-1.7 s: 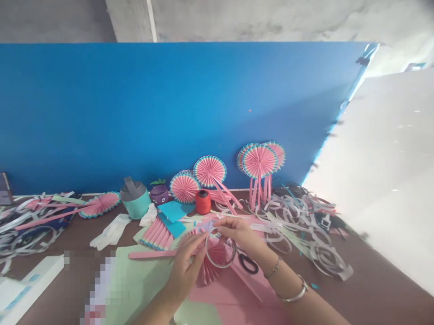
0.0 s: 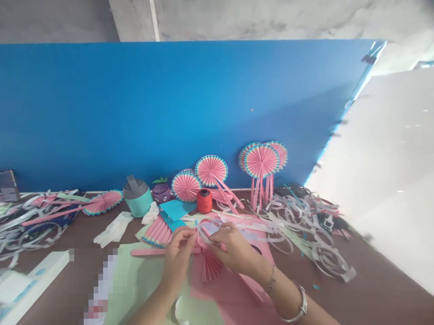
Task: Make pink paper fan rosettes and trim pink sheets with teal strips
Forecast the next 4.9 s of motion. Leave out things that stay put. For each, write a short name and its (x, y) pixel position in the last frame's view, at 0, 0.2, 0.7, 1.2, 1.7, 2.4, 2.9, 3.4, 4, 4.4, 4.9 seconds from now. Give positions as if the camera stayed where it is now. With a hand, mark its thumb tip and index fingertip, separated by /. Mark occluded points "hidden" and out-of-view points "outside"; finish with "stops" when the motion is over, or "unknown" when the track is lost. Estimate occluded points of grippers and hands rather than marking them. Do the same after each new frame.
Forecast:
roll of double-sided tape: (210, 232) (211, 229) (213, 227) (216, 222) (231, 215) (254, 238) stops
pink pleated paper fan with handles: (206, 253) (206, 253) (206, 253) (206, 253) (206, 253) (206, 253) (206, 252) (204, 250) (209, 249) (207, 243) (206, 245)
left hand: (197, 233)/(196, 237) (195, 233)/(195, 236) (194, 233)/(194, 236) (193, 235)/(194, 238) (177, 228)/(179, 230) (203, 242)/(207, 243) (187, 253)/(197, 224) (193, 243)/(200, 246) (207, 252)/(211, 252) (200, 247)/(207, 247) (198, 249)/(207, 247)
right hand: (215, 242)/(222, 254) (217, 236)/(226, 248) (219, 234)/(226, 246) (222, 232)/(225, 244) (235, 216)/(234, 229) (217, 238)/(214, 244) (222, 228)/(218, 223) (214, 251)/(210, 218) (222, 254)/(211, 215) (222, 234)/(215, 221) (221, 251)/(218, 257)

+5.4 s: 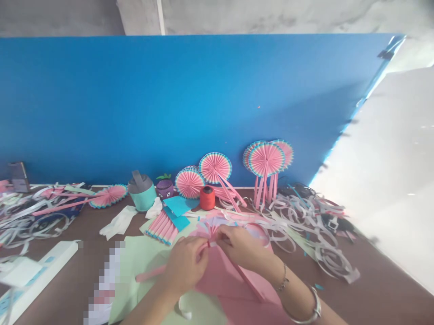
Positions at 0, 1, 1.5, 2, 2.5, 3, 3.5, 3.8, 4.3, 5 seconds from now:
left hand: (204, 247)/(211, 249) (203, 245)/(208, 255) (206, 245)/(211, 253) (205, 244)/(208, 254) (204, 243)/(200, 261) (209, 255)/(200, 274) (205, 243)/(204, 257) (200, 240)/(201, 249) (200, 245)/(203, 252) (203, 245)/(207, 253)
right hand: (223, 241)/(218, 245) (220, 241)/(217, 244) (223, 241)/(218, 231) (224, 237)/(224, 233) (223, 228)/(219, 219) (217, 257)/(222, 257) (234, 230)/(224, 224) (225, 240)/(217, 240) (215, 240)/(209, 246) (215, 241)/(212, 250)

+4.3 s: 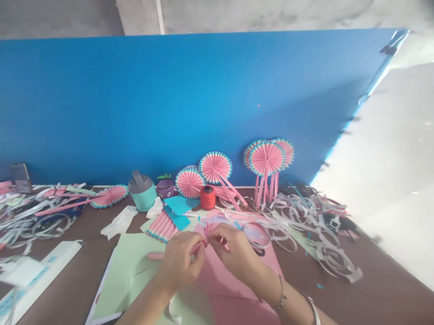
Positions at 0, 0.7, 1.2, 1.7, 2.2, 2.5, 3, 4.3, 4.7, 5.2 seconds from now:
pink pleated paper fan with handles: (207, 238) (209, 237) (209, 237) (209, 238) (209, 237) (210, 237) (207, 233) (201, 225) (200, 224) (206, 230)
left hand: (201, 244)/(203, 252) (204, 245)/(207, 252) (205, 245)/(209, 251) (205, 246)/(209, 254) (205, 245)/(209, 253) (205, 246)/(210, 254) (199, 240)/(203, 247) (192, 231)/(196, 231) (190, 231)/(195, 231) (195, 236)/(202, 234)
right hand: (215, 240)/(209, 246) (216, 241)/(213, 249) (215, 241)/(212, 249) (216, 242)/(211, 250) (218, 242)/(216, 252) (219, 245)/(218, 254) (236, 228)/(233, 232) (227, 244)/(223, 245) (242, 216)/(237, 219) (221, 230)/(221, 240)

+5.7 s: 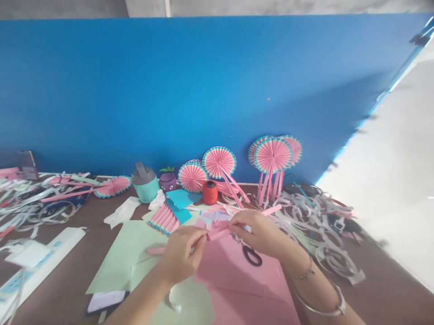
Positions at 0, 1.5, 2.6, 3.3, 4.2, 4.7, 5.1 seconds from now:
pink pleated paper fan with handles: (212, 232) (214, 231) (225, 242) (234, 197) (242, 183) (231, 183) (228, 180)
left hand: (204, 237)/(211, 241) (206, 240)/(211, 242) (216, 246)/(217, 254) (203, 201)/(197, 176) (236, 211)/(231, 196) (221, 201)/(229, 202) (225, 199)/(232, 203)
right hand: (234, 226)/(235, 237) (234, 228)/(232, 231) (224, 248)/(229, 251) (256, 204)/(246, 196) (226, 215)/(226, 221) (222, 227)/(224, 228) (225, 226)/(223, 225)

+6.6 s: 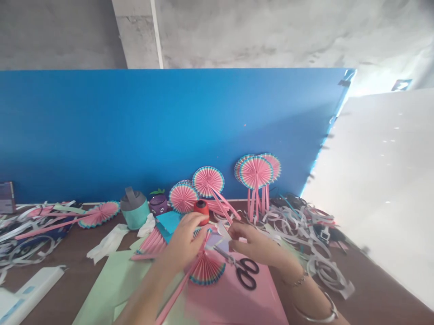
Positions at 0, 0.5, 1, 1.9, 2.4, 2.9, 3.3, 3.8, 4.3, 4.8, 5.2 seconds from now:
roll of double-sided tape: (229, 237) (226, 228) (221, 222) (225, 225) (227, 221) (255, 223) (226, 230) (227, 221) (226, 228) stops
left hand: (204, 226)/(210, 219) (216, 233)/(225, 224) (208, 225)/(210, 229) (206, 225)/(208, 230) (206, 224)/(208, 230) (181, 210)/(180, 213) (208, 231)/(207, 235) (195, 227)/(192, 220) (199, 243)/(203, 242) (204, 251)/(198, 245) (194, 249)/(197, 242)
right hand: (236, 243)/(235, 245) (221, 234)/(222, 240) (223, 233)/(223, 243) (229, 227)/(225, 237) (230, 225)/(225, 234) (253, 222)/(256, 235) (222, 231)/(219, 229) (235, 220)/(231, 222) (230, 228)/(228, 228) (232, 228)/(230, 231) (233, 230)/(229, 234)

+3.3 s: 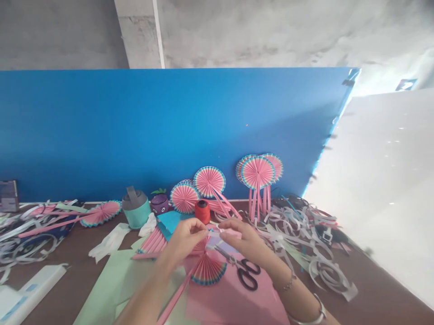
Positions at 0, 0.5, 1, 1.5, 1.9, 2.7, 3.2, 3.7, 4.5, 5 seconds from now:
roll of double-sided tape: (227, 230) (228, 221) (227, 229) (227, 229) (227, 228) hidden hidden hidden hidden hidden
left hand: (209, 231)/(208, 235) (196, 227)/(193, 220) (200, 243)/(203, 242) (204, 252)/(199, 245) (194, 249)/(198, 242) (195, 252)/(208, 241) (197, 255)/(211, 240) (197, 262)/(212, 245) (199, 265)/(217, 250) (200, 267)/(215, 261)
right hand: (223, 231)/(220, 229) (236, 220)/(232, 222) (231, 228)/(229, 228) (233, 228)/(231, 231) (234, 230)/(230, 234) (225, 258)/(223, 268) (231, 269)/(226, 274) (230, 260)/(226, 265) (230, 261)/(227, 267) (229, 260)/(230, 268)

